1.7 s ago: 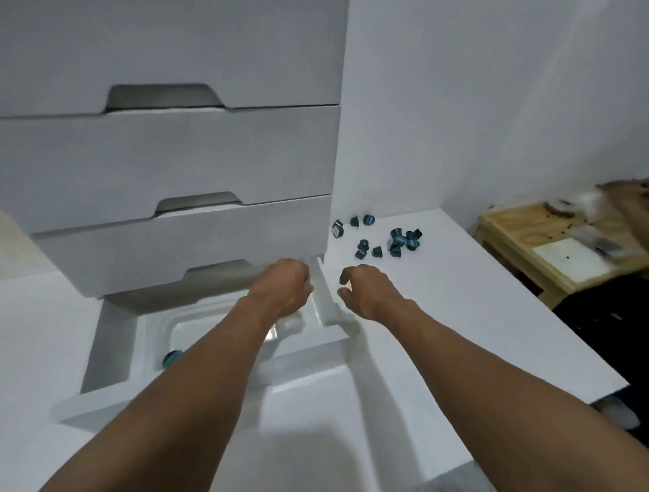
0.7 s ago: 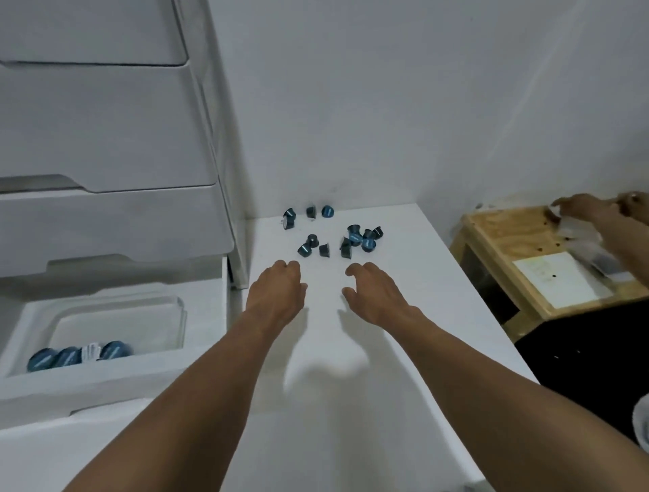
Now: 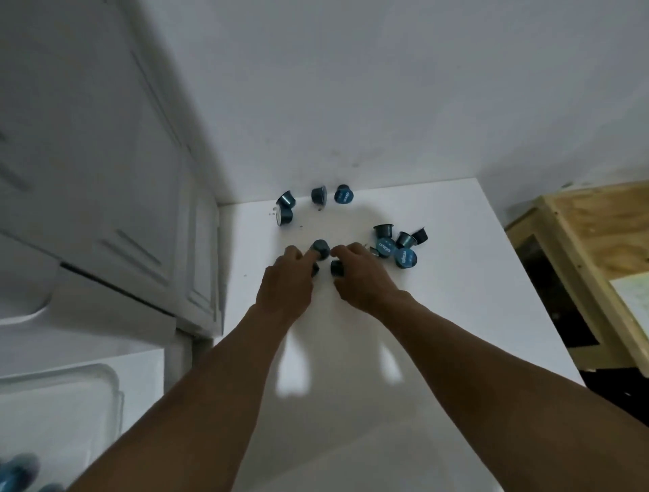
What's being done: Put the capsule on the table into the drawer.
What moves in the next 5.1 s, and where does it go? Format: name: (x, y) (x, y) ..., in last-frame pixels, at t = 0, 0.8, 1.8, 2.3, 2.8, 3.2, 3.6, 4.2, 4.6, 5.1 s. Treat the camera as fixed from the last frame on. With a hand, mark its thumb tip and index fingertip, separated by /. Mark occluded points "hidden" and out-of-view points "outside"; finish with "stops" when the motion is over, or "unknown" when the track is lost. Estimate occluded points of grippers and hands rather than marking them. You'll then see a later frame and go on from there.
teal capsule with white lid: (313, 269) (321, 278) outside outside outside outside (6, 465) (28, 458) (28, 483) (28, 483)
teal capsule with blue lid: (337, 268) (347, 290) outside outside outside (21, 482) (44, 463) (44, 461) outside outside
left hand: (308, 275)/(317, 250) (332, 289)/(320, 262) outside outside outside outside (1, 488)/(20, 449) (17, 482)/(37, 432) (18, 471)/(38, 456) (17, 469)/(41, 448)
right hand: (339, 275)/(331, 250) (343, 291)/(350, 276) outside outside outside (42, 487)/(44, 438) (54, 469)/(65, 427) (62, 463)/(67, 422) (62, 460)/(65, 442) (60, 467)/(69, 433)

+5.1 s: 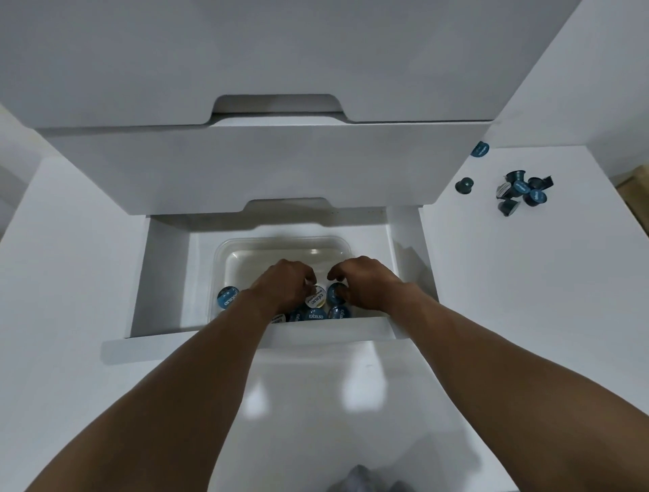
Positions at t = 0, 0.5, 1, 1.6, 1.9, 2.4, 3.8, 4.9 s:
teal capsule with blue lid: (535, 197) (535, 197) (535, 197) (535, 197) (535, 197) (535, 197) (533, 209) outside
teal capsule with blue lid: (535, 184) (535, 184) (535, 184) (535, 184) (535, 184) (535, 184) (571, 210) outside
left hand: (311, 286)/(313, 281) (295, 270)/(290, 258) (412, 299)/(401, 267) outside outside (601, 216)/(591, 201) (546, 214)/(535, 201) outside
right hand: (339, 287)/(330, 274) (349, 269)/(347, 253) (494, 328)/(498, 294) outside outside (644, 225)/(628, 214) (579, 210)/(577, 208) outside

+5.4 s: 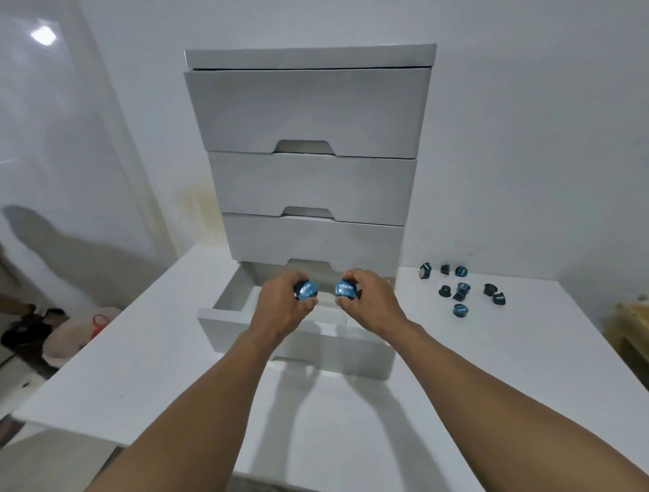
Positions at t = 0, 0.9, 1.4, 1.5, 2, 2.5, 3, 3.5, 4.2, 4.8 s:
teal capsule with blue lid: (306, 290) (268, 293) (273, 304) (274, 305) (274, 305) (270, 308) stops
teal capsule with blue lid: (346, 290) (296, 295) (289, 305) (289, 306) (287, 308) (281, 311) stops
left hand: (317, 299)/(312, 287) (270, 296)/(271, 286) (270, 303)/(275, 298) (271, 304)/(276, 299) (272, 302)/(277, 298) (268, 303)/(273, 302) (265, 301)/(274, 295) (304, 273)/(304, 266) (443, 313)/(440, 290) (499, 315)/(491, 305)
right hand: (337, 299)/(340, 285) (291, 298)/(295, 288) (283, 305)/(289, 299) (283, 306)/(290, 299) (285, 307)/(289, 299) (279, 311)/(282, 303) (281, 308)/(286, 296) (319, 279)/(332, 271) (493, 338)/(511, 319) (538, 329)/(546, 315)

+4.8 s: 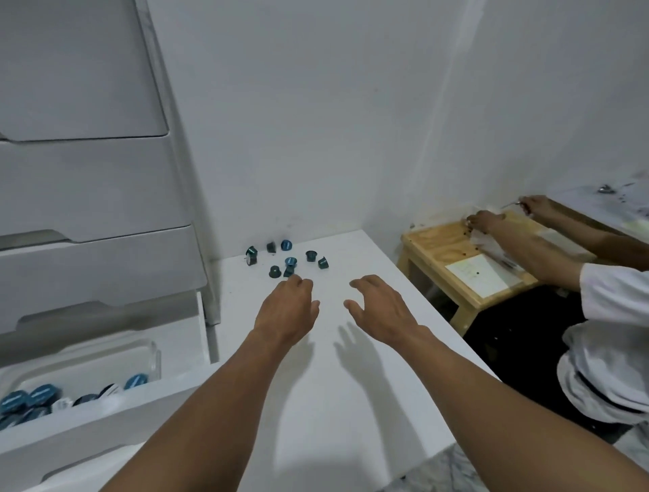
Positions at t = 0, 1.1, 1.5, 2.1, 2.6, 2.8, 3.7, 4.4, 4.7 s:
teal capsule with blue lid: hidden (291, 281) (290, 281) (302, 276) (313, 265) (298, 287) (26, 390) (35, 365) (66, 376)
teal capsule with white lid: (323, 263) (323, 263) (320, 269) (322, 271) (336, 253) (324, 268) (118, 349) (103, 353) (107, 365)
left hand: (315, 298)/(307, 289) (297, 283)/(292, 277) (299, 282)/(298, 283) (311, 276)/(300, 269) (329, 269)/(311, 251) (317, 291)/(298, 275) (57, 396)/(37, 374) (36, 376)/(45, 352) (68, 381)/(79, 360)
right hand: (348, 299)/(353, 281) (327, 265)/(323, 256) (322, 270)/(321, 268) (318, 275)/(320, 267) (337, 258)/(325, 245) (326, 279)/(318, 262) (111, 373)/(117, 356) (100, 361)/(92, 349) (97, 374)/(98, 357)

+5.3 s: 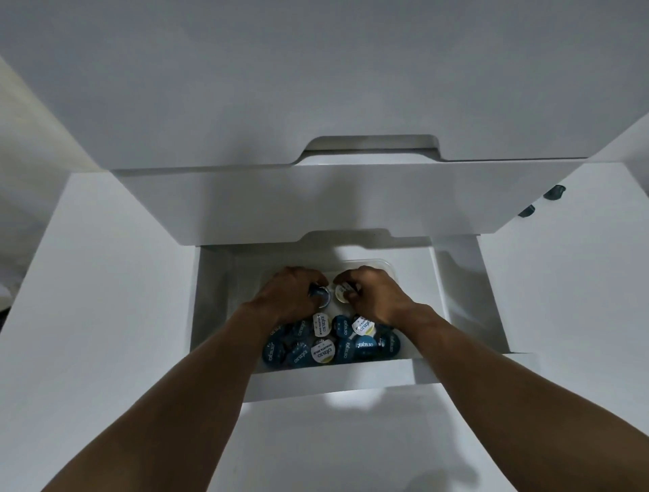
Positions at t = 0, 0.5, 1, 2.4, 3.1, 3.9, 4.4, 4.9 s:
teal capsule with blue lid: (528, 196) (528, 196) (528, 196) (528, 196) (528, 196) hidden hidden (612, 186)
teal capsule with blue lid: (555, 192) (555, 192) (555, 192) (555, 192) (555, 192) (555, 192) (552, 191) (624, 192)
left hand: (323, 297)/(327, 283) (320, 299)/(325, 289) (319, 297)/(322, 279) (600, 414)/(574, 372) outside (569, 189)/(560, 188) (528, 194)/(521, 194) (602, 190)/(608, 190)
right hand: (350, 295)/(336, 281) (342, 304)/(336, 289) (340, 302)/(340, 279) outside outside (597, 198)/(591, 188) (553, 192)/(549, 192) (635, 197)/(623, 191)

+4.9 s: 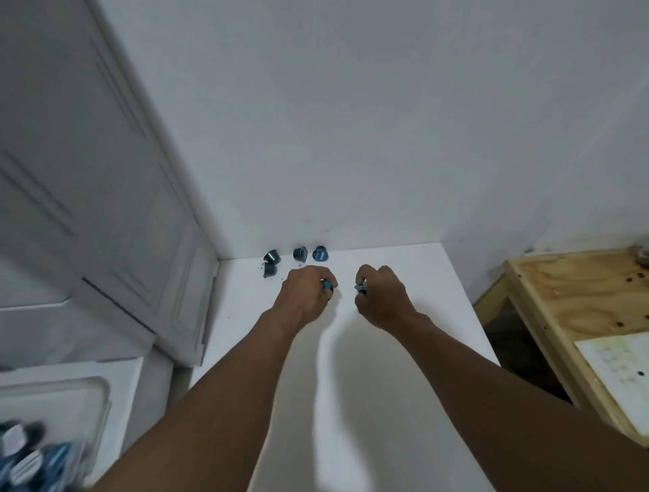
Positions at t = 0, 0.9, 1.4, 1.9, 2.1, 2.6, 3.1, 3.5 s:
teal capsule with blue lid: (327, 286) outside outside outside outside (32, 420) (36, 426) (33, 432)
teal capsule with blue lid: (361, 288) (13, 465) outside (10, 433) (32, 424) (56, 416) (63, 422) (57, 429)
left hand: (323, 290)/(335, 288) outside outside outside outside/(8, 410) (38, 428)/(54, 403) (35, 422)/(57, 400) (35, 433)/(55, 401)
right hand: (370, 294)/(361, 286) (37, 485)/(14, 439) outside (9, 439)/(18, 414) (27, 432)/(43, 415) (56, 422)/(60, 416) (66, 423)/(74, 417) (61, 432)/(70, 422)

